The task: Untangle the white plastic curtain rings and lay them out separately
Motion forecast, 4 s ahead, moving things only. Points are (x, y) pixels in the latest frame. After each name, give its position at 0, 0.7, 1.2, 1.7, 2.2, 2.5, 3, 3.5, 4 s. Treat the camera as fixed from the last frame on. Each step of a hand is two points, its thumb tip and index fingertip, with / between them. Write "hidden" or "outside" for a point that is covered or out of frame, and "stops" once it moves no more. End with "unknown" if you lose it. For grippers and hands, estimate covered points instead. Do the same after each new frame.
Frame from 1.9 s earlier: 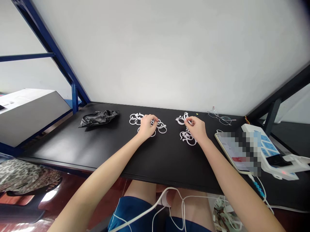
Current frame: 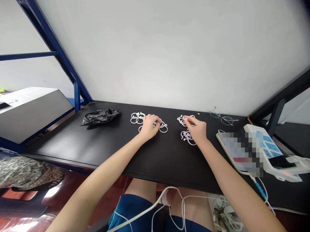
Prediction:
white plastic curtain ring: (190, 119) (190, 118) (186, 120) (185, 121) (183, 121) (167, 131) (165, 131) (167, 133) hidden
left hand: (158, 122)/(160, 124) (158, 122)/(160, 124) (158, 122)/(160, 124) (158, 122)/(160, 124) (167, 126)/(168, 118) (174, 134)/(174, 125) (171, 131)/(170, 128) (164, 137)/(166, 136) (163, 137)/(165, 137)
right hand: (185, 119)/(183, 117) (186, 119)/(183, 116) (188, 117)/(186, 113) (186, 118)/(184, 117) (184, 119)/(181, 117) (169, 130)/(167, 129) (169, 130)/(170, 131) (164, 136)/(172, 138) (163, 135)/(173, 139)

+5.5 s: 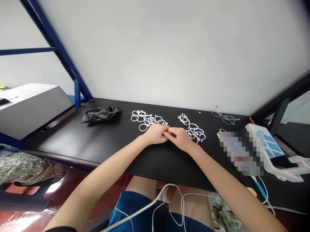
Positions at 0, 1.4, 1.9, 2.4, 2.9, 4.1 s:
left hand: (166, 135)/(165, 136) (171, 129)/(169, 129) (170, 127)/(168, 127) (170, 127)/(167, 127) (170, 128)/(167, 127) (168, 131)/(166, 131)
right hand: (165, 132)/(174, 138) (178, 122)/(179, 118) (177, 124)/(178, 121) (178, 124)/(179, 123) (184, 125)/(180, 123) (188, 119)/(184, 121)

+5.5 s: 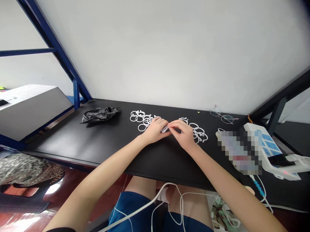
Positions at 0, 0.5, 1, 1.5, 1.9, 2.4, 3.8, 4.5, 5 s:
left hand: (170, 131)/(168, 129) (170, 128)/(165, 130) (170, 127)/(165, 130) (167, 127)/(167, 126) (164, 127)/(164, 127) (162, 127)/(163, 129) (162, 130)/(162, 131) stops
right hand: (170, 127)/(168, 128) (170, 127)/(168, 128) (168, 127)/(166, 127) (169, 128)/(166, 128) (168, 129)/(165, 129) (165, 131)/(164, 129) stops

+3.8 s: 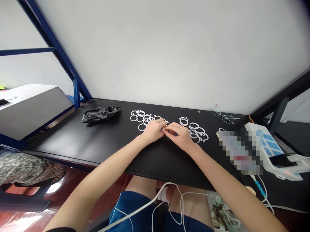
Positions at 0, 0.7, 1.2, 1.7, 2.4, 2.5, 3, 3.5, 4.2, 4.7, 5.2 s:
white plastic curtain ring: (163, 129) (163, 128) (163, 129) hidden hidden hidden hidden (163, 127) (168, 119) (165, 118) (164, 123)
left hand: (162, 129)/(162, 131) (162, 129)/(163, 130) (162, 130)/(162, 132) (161, 130)/(160, 132) (161, 131)/(160, 133) (161, 131)/(160, 133) (161, 130)/(161, 132) (167, 127)/(166, 126) (170, 124)/(166, 123) (166, 121)/(163, 121) (165, 127)/(161, 126)
right hand: (165, 131)/(164, 130) (165, 132)/(164, 130) (165, 131)/(164, 130) (165, 131)/(163, 132) (165, 132)/(163, 133) (165, 132)/(163, 133) (165, 131)/(163, 132) (168, 128)/(166, 128) (176, 122)/(173, 122) (176, 122)/(174, 120) (178, 126)/(175, 123)

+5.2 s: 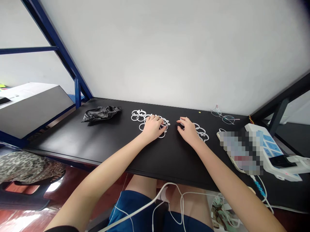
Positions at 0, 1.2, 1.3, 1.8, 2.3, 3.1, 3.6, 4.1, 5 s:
white plastic curtain ring: hidden (189, 118) (186, 118) (168, 122) (165, 122) (166, 123) (166, 123) (166, 124) hidden
left hand: (165, 127)/(162, 126) (166, 125)/(164, 123) (167, 124)/(166, 118) (165, 124)/(171, 117) (165, 121)/(167, 118) (167, 121)/(167, 121) (167, 121)/(168, 122) stops
right hand: (179, 126)/(176, 123) (187, 119)/(181, 116) (183, 119)/(178, 118) (169, 129)/(164, 131) (169, 129)/(164, 131) (173, 125)/(168, 125) stops

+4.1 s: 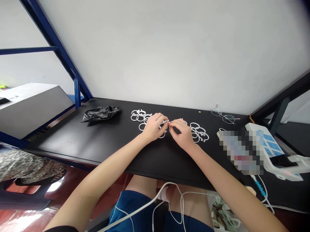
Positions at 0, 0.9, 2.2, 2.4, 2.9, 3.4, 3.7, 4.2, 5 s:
left hand: (167, 122)/(168, 122) (168, 122)/(169, 122) (168, 122)/(171, 122) (169, 124)/(172, 121) (172, 130)/(175, 118) (173, 129)/(176, 118) (172, 129)/(175, 119) (172, 129)/(174, 118) (172, 131)/(173, 123)
right hand: (171, 126)/(167, 127) (171, 126)/(168, 127) (168, 126)/(167, 119) stops

